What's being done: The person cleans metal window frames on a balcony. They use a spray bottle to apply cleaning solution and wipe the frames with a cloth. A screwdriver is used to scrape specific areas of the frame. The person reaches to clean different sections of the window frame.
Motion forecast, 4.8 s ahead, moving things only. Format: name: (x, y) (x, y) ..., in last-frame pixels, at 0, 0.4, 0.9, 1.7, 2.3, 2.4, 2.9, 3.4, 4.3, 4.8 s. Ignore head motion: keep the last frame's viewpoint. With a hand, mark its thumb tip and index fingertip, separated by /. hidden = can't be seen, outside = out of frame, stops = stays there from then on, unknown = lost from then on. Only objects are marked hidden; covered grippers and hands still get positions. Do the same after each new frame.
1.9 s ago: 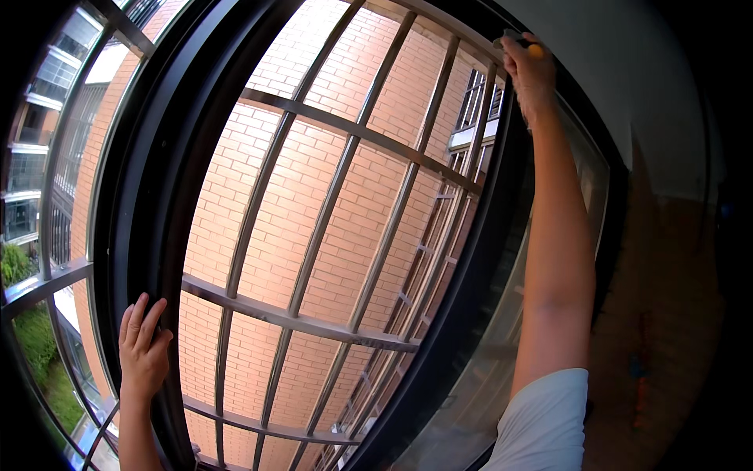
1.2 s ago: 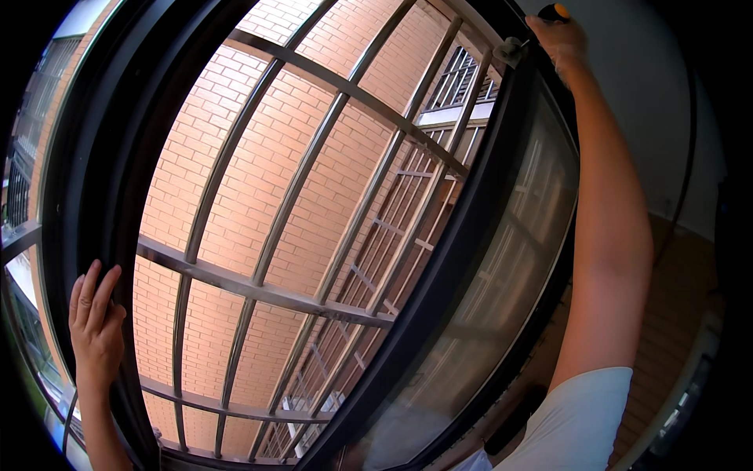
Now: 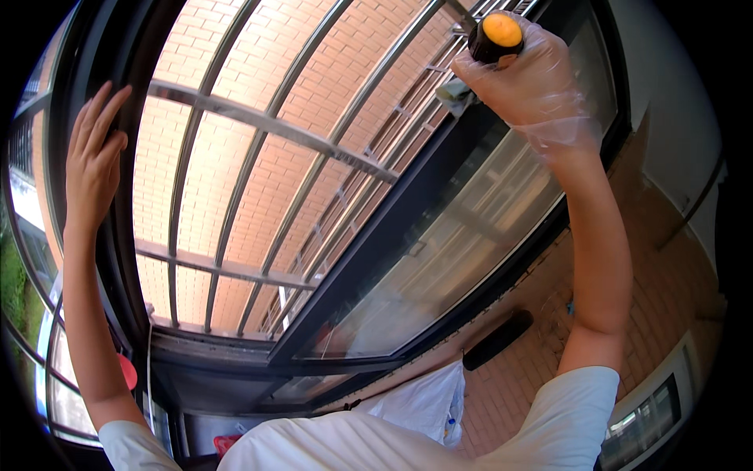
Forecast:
black and yellow screwdriver: (488, 45) (447, 90) (378, 179) (252, 325) (245, 331) (242, 331) (247, 326) (409, 328) (426, 328) (386, 326)
gray cleaning cloth: (454, 95) (424, 152) (354, 236) (273, 351) (271, 357) (268, 354) (277, 349) (302, 309) (248, 329) (228, 336)
left hand: (112, 129)/(115, 138) (370, 196)/(379, 167) (359, 239)/(359, 215) (263, 354)/(268, 341) (265, 358)/(268, 352) (263, 358)/(267, 351) (275, 348)/(274, 339) (301, 316)/(303, 301) (290, 316)/(293, 306) (223, 327)/(229, 327)
right hand: (465, 53)/(479, 40) (433, 51)/(440, 59) (368, 163)/(371, 172) (251, 340)/(252, 326) (241, 341)/(245, 331) (241, 341)/(245, 331) (244, 337)/(250, 325) (425, 322)/(420, 310) (430, 324)/(431, 320) (392, 325)/(388, 320)

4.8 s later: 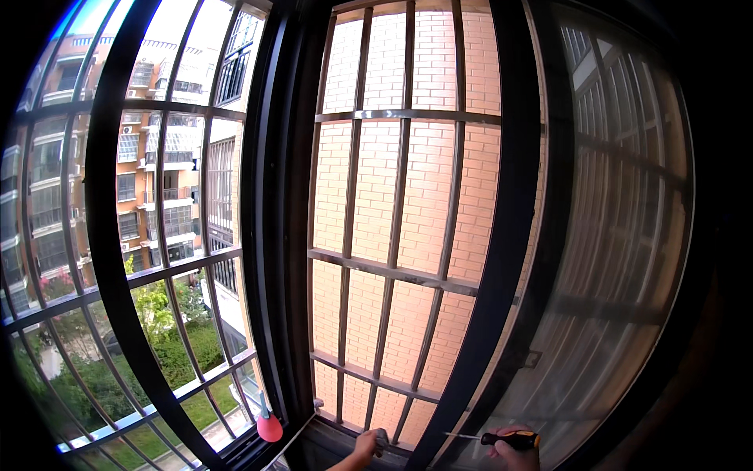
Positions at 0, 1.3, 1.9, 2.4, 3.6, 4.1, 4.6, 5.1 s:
black and yellow screwdriver: (494, 439) (381, 452) (373, 441) (418, 452) outside outside stops
gray cleaning cloth: (381, 440) (307, 430) (331, 445) outside hidden hidden hidden hidden
left hand: (378, 432)/(386, 434) (301, 426)/(302, 420) (330, 441)/(329, 436) outside unknown
right hand: (499, 439)/(498, 434) (378, 467)/(372, 455) (371, 458)/(372, 448) (418, 460)/(418, 447) outside outside outside outside

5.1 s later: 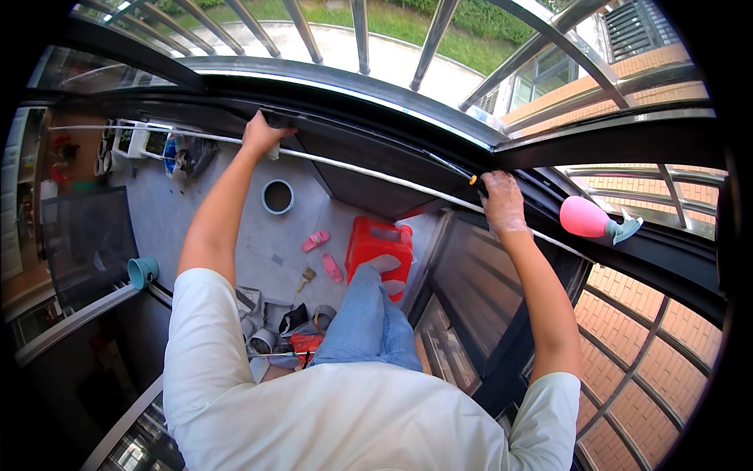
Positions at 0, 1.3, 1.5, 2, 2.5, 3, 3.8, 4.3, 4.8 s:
black and yellow screwdriver: (469, 178) (425, 155) (414, 152) (400, 155) (471, 309) (494, 369) (491, 305) (417, 291) (440, 278)
gray cleaning cloth: (274, 139) (233, 134) (231, 136) (224, 133) (352, 222) (488, 256) (473, 324) (401, 315) (422, 301)
pink spray bottle: (591, 219) (591, 219) (591, 219) (591, 219) (591, 219) (591, 219) (591, 219) (579, 210) (624, 329)
left hand: (293, 131)/(269, 114) (249, 119)/(235, 109) (244, 116)/(225, 106) (228, 110)/(208, 99) (379, 194)/(374, 191) (518, 247)/(517, 240) (504, 296)/(494, 307) (428, 277)/(422, 284) (457, 266)/(447, 272)
right hand: (482, 193)/(484, 179) (441, 171)/(444, 160) (434, 167)/(434, 158) (428, 166)/(423, 159) (466, 330)/(475, 318) (484, 381)/(493, 377) (544, 303)/(548, 300) (597, 195)/(614, 200) (657, 325)/(665, 310)

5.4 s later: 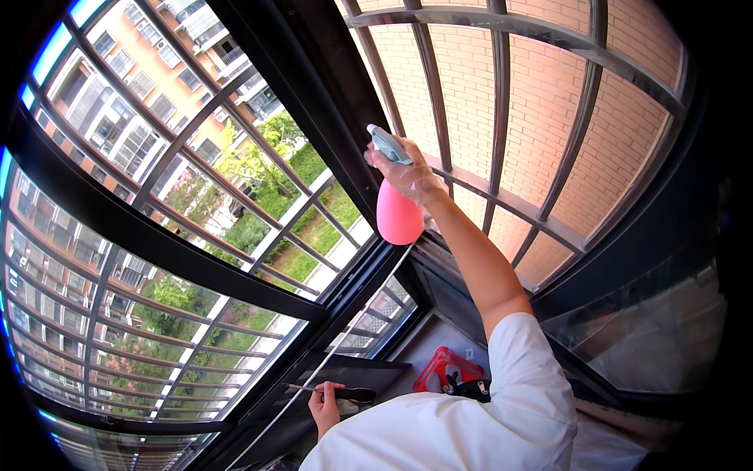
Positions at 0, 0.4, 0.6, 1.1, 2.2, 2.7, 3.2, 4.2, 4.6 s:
black and yellow screwdriver: (334, 391) (335, 396) (337, 394) (342, 396) (346, 401) (347, 393) hidden hidden hidden
gray cleaning cloth: (346, 405) (350, 411) (352, 409) (355, 409) (359, 416) (358, 407) hidden hidden hidden
pink spray bottle: (399, 206) (423, 255) (424, 258) (413, 242) (435, 300) (388, 197) (347, 38) hidden hidden
left hand: (327, 383)/(336, 387) (330, 388)/(339, 392) (332, 385)/(341, 389) (337, 387)/(345, 391) (343, 393)/(352, 398) (340, 383)/(348, 387) (336, 376)/(341, 377) (315, 331)/(321, 333) (316, 324)/(322, 328)
right hand: (370, 150)/(373, 146) (405, 215)/(403, 210) (411, 221)/(408, 215) (395, 199)/(396, 198) (424, 265)/(424, 260) (368, 151)/(361, 145) outside unknown

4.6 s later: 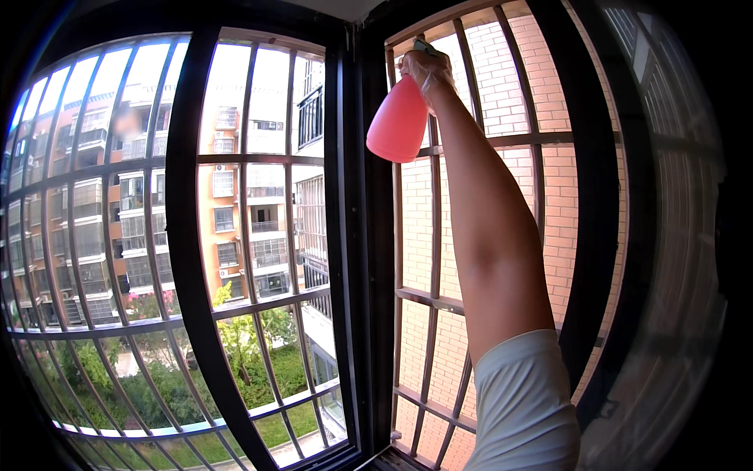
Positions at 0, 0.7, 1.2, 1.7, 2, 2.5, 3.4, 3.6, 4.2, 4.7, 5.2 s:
pink spray bottle: (399, 117) (418, 135) (471, 68) (467, 78) (417, 107) (407, 70) (382, 141) (384, 208) (393, 330) (389, 459) outside
left hand: outside (286, 469)/outside (291, 463)/(294, 470) (289, 467)/outside (286, 467)/outside (275, 468)/outside outside outside outside outside outside
right hand: (399, 62)/(404, 58) (418, 74)/(415, 69) (479, 12)/(483, 12) (465, 15)/(471, 12) (420, 45)/(419, 50) (429, 20)/(447, 19) (386, 82)/(393, 84) (379, 149)/(381, 140) (386, 279)/(385, 274) (387, 430)/(386, 425) outside/(387, 469)

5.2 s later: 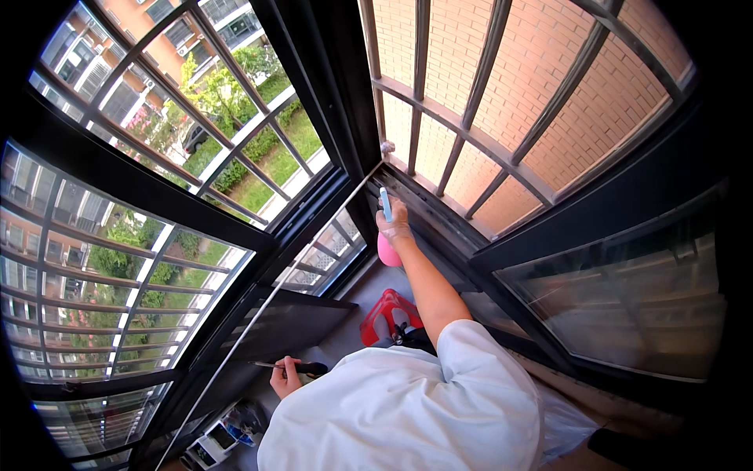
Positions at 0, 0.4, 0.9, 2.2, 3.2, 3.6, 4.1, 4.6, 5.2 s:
black and yellow screwdriver: (292, 366) (295, 369) (301, 363) (296, 360) (350, 255) (352, 297) (358, 287) (357, 276) (379, 169)
gray cleaning cloth: (305, 378) (310, 370) (315, 372) (309, 367) (309, 288) (291, 267) (297, 256) (291, 217) (356, 75)
pink spray bottle: (389, 241) (392, 244) (326, 232) (278, 216) stops
left hand: (286, 356)/(294, 361) (291, 361)/(298, 365) (299, 355)/(306, 359) (290, 353)/(299, 355) (300, 297)/(297, 280) (280, 278)/(285, 264) (293, 265)/(286, 260) (289, 228)/(278, 210) (337, 71)/(332, 54)
right hand: (383, 206)/(382, 198) (387, 210)/(388, 198) (318, 212)/(309, 193) (303, 281)/(297, 272) (344, 285)/(345, 277) (363, 318)/(362, 302) (364, 312)/(363, 299) (362, 303)/(360, 288) (375, 199)/(378, 173)

